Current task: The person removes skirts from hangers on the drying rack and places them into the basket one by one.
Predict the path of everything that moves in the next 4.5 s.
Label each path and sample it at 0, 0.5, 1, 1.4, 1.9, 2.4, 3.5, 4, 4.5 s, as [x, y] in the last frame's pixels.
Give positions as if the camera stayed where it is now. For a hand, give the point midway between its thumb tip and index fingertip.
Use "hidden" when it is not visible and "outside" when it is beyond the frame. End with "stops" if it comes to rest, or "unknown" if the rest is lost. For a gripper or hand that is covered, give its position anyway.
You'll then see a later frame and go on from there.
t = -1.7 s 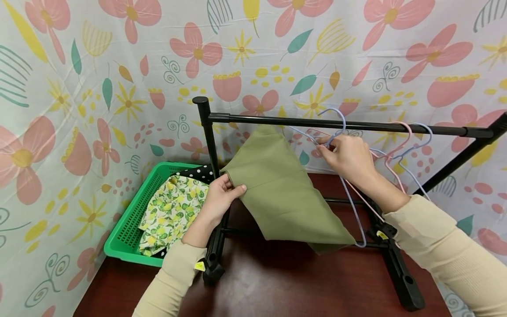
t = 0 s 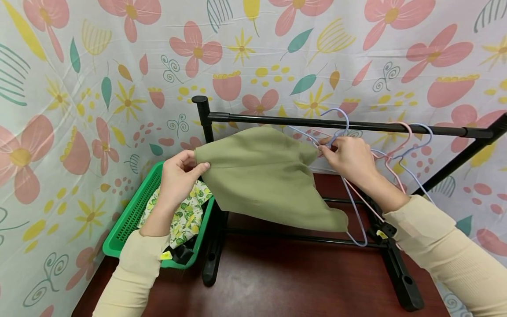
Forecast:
olive green skirt: [265, 177] [261, 175] [260, 177] [255, 176] [228, 171] [178, 187] [142, 194] [144, 197] [158, 207]
light blue wire hanger: [338, 170] [341, 171] [341, 172] [342, 173] [346, 175] [350, 177] [355, 179] stops
left hand: [215, 161] [203, 157] [199, 154] [192, 147] [174, 136] [144, 136] [80, 140] [90, 147] [132, 177]
right hand: [338, 153] [340, 154] [340, 154] [342, 154] [346, 152] [350, 152] [358, 152] stops

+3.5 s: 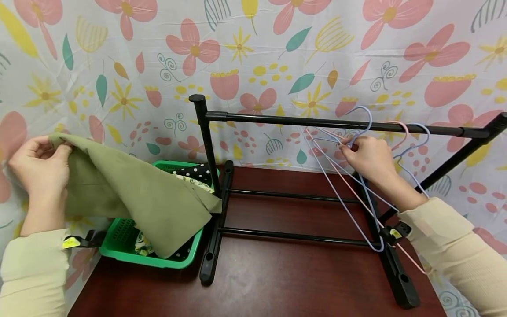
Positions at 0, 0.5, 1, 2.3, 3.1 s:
olive green skirt: [139, 194] [141, 197] [155, 207] [171, 207] [173, 209]
left hand: [75, 139] [86, 147] [128, 176] [177, 222] [178, 229]

